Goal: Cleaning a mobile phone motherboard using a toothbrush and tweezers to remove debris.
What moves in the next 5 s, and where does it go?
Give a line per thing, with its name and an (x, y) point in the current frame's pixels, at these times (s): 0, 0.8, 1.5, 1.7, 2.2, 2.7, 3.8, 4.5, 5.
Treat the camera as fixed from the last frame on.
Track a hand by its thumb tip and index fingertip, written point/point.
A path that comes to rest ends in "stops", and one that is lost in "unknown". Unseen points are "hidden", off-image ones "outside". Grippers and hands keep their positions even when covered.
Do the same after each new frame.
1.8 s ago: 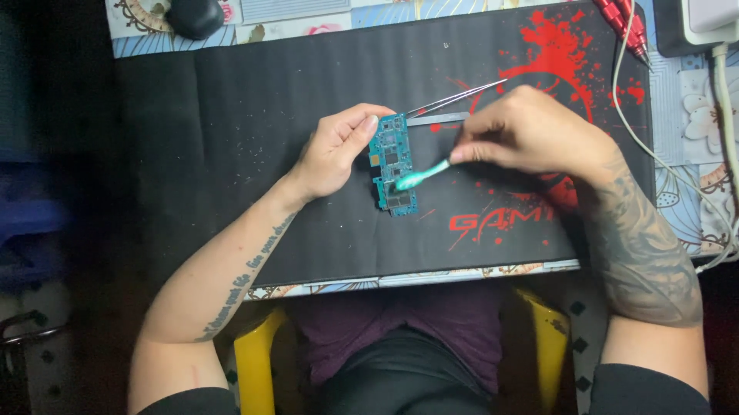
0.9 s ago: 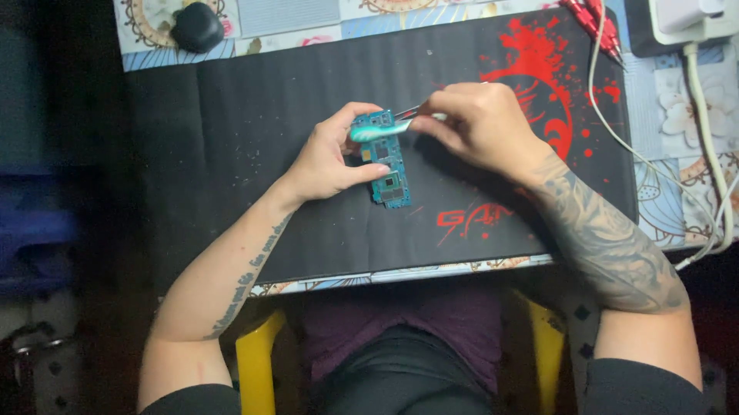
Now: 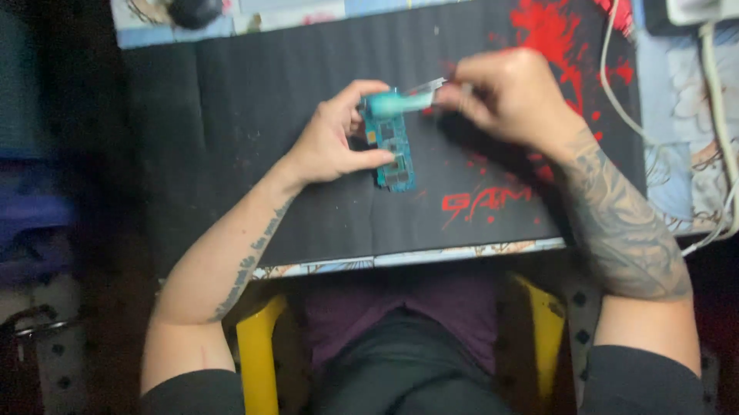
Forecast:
green and white toothbrush: (438, 98) (449, 131) (454, 86) (454, 155) (439, 129) (438, 112) (447, 134) (452, 113) (451, 116)
left hand: (394, 157)/(390, 94) (393, 157)/(393, 93) (381, 118)/(386, 87) stops
right hand: (436, 97)/(463, 98) (444, 136)/(458, 134) (445, 81)/(469, 80) (453, 158)/(464, 152) (433, 132)/(446, 123) (433, 114)/(447, 104) (441, 135)/(459, 125) (445, 121)/(472, 115) (426, 139)/(456, 117)

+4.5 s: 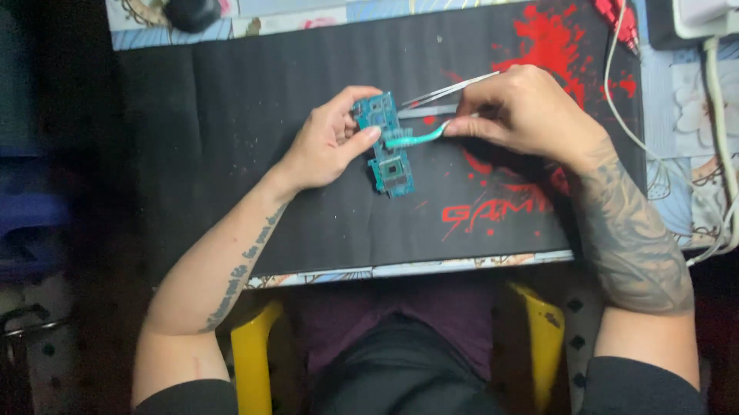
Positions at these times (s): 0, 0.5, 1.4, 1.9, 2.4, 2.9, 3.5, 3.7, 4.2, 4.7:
blue phone motherboard: (386, 145) (377, 145) (370, 158) (380, 149) (371, 148) (367, 151) (365, 149) (368, 154) (364, 151) (365, 146)
green and white toothbrush: (453, 124) (452, 127) (469, 101) (435, 126) (473, 84) (474, 86) (466, 91) (441, 110) (437, 100) (493, 60)
left hand: (378, 132)/(384, 99) (378, 131)/(378, 111) (381, 138)/(352, 150) (378, 136)/(407, 129) (371, 118)/(393, 133) (370, 120)/(392, 142) (359, 110)/(400, 129) (368, 120)/(386, 163) (350, 108)/(387, 160) (354, 106)/(396, 134)
right hand: (445, 132)/(472, 126) (427, 151)/(457, 129) (433, 135)/(476, 99) (401, 158)/(448, 131) (438, 106)/(487, 80) (439, 108)/(485, 86) (433, 113)/(478, 88) (406, 136)/(454, 112) (407, 121)/(452, 100) (469, 61)/(501, 59)

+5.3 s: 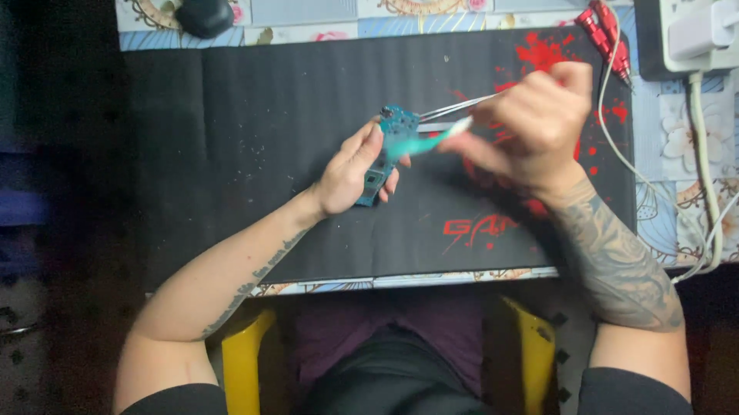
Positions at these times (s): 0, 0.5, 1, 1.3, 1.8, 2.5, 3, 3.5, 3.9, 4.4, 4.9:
blue phone motherboard: (385, 158) (386, 157) (384, 154) (388, 155) (383, 150) (388, 157) (385, 158) (383, 157) (386, 155) (378, 147) (374, 131)
green and white toothbrush: (468, 123) (455, 141) (455, 139) (453, 135) (426, 167) (456, 142) (455, 126) (485, 96) (490, 90) (493, 94) (433, 140)
left hand: (380, 129)/(404, 136) (380, 126)/(403, 154) (379, 123)/(395, 150) (382, 127)/(399, 158) (373, 123)/(395, 147) (385, 127)/(398, 155) (382, 127)/(390, 156) (377, 126)/(387, 156) (383, 131)/(400, 147) (360, 114)/(409, 130) (352, 111)/(396, 96)
right hand: (436, 141)/(481, 119) (423, 171)/(477, 147) (420, 169)/(467, 144) (422, 147)/(458, 134) (393, 179)/(426, 165) (419, 166)/(468, 146) (420, 150)/(463, 130) (448, 111)/(494, 98) (455, 95)/(499, 93) (462, 97)/(509, 93) (407, 152)/(442, 147)

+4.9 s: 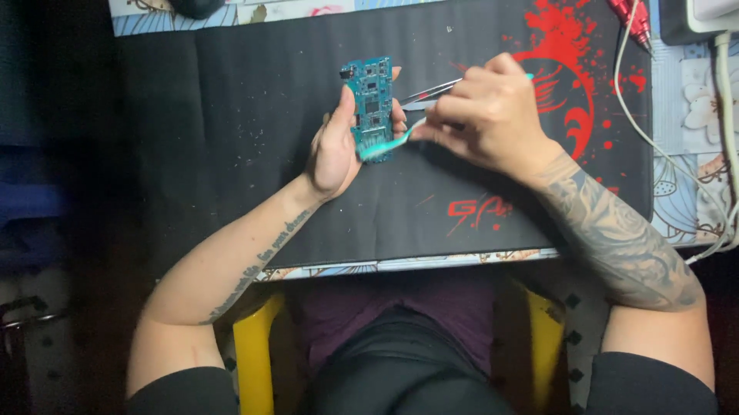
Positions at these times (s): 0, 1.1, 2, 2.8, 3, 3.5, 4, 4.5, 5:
blue phone motherboard: (372, 110) (367, 106) (382, 112) (396, 128) (396, 127) (386, 155) (379, 153) stops
green and white toothbrush: (433, 116) (438, 117) (459, 123) (474, 89) (483, 76) (421, 196) stops
left hand: (347, 89)/(394, 72) (341, 80)/(391, 72) (363, 81)/(397, 52) (382, 90)/(411, 80) (381, 88)/(408, 82) (410, 115)/(414, 92) (407, 112)/(411, 101) stops
right hand: (407, 130)/(443, 124) (418, 132)/(448, 122) (441, 139)/(468, 125) (466, 93)/(492, 95) (470, 98)/(496, 97) (431, 4)/outside outside outside outside

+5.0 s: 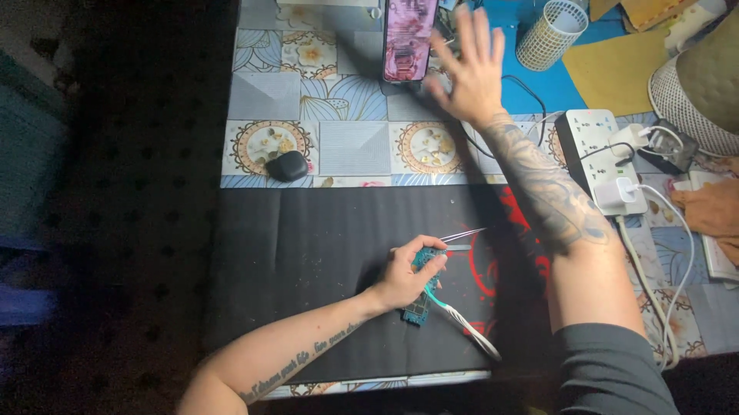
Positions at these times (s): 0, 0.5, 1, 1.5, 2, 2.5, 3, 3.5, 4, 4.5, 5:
blue phone motherboard: (423, 286) (424, 273) (407, 262) (412, 268) (419, 286) stops
green and white toothbrush: (461, 320) (453, 308) (481, 234) (498, 218) (497, 249) (473, 260) (466, 267) (470, 264) (471, 263) (475, 252) (474, 252)
left hand: (444, 258)/(445, 250) (435, 247)/(430, 226) (414, 233)/(421, 221) (418, 230)/(437, 231) (429, 245)/(449, 245) (429, 245)/(451, 249) (427, 247)/(449, 251) (430, 245)/(453, 252) (425, 245)/(450, 250) (426, 247)/(450, 259) (429, 248)/(449, 269)
right hand: (424, 81)/(432, 39) (457, 312)/(469, 308) (468, 230)/(473, 228) (465, 223)/(496, 224) (474, 232)/(493, 248) (455, 239)/(480, 256) (449, 248)/(468, 264) (450, 246)/(476, 262) (449, 243)/(475, 261) (456, 231)/(479, 251) (450, 235)/(478, 255)

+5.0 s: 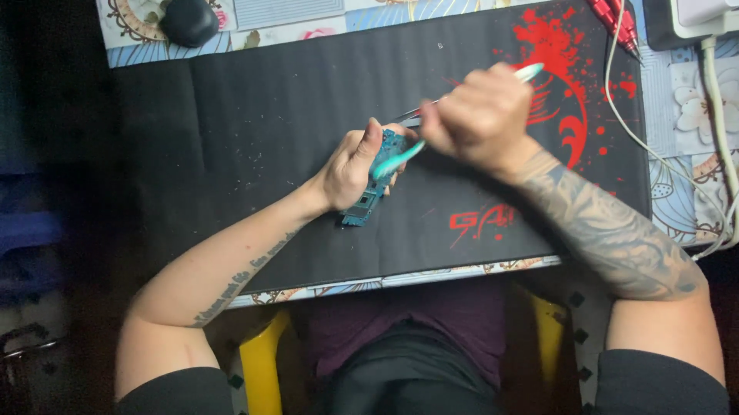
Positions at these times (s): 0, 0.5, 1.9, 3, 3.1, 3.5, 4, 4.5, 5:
blue phone motherboard: (374, 179) (376, 179) (374, 163) (379, 150) (382, 152) (381, 154) (384, 151) (379, 153) (400, 149)
green and white toothbrush: (450, 122) (459, 118) (459, 115) (451, 139) (448, 135) (448, 139) (449, 142) (518, 54) (526, 58)
left hand: (375, 121)/(421, 152) (381, 122)/(421, 154) (352, 116)/(391, 114) (359, 119)/(376, 106) (359, 118)/(376, 106) (359, 121)/(378, 107) (366, 120)/(380, 108) (390, 143)/(380, 104) (414, 152)/(414, 126)
right hand: (422, 99)/(465, 127) (433, 99)/(471, 122) (441, 82)/(476, 107) (432, 115)/(462, 134) (432, 116)/(451, 130) (425, 117)/(455, 137) (431, 132)/(450, 143) (481, 55)/(490, 51) (436, 114)/(464, 98)

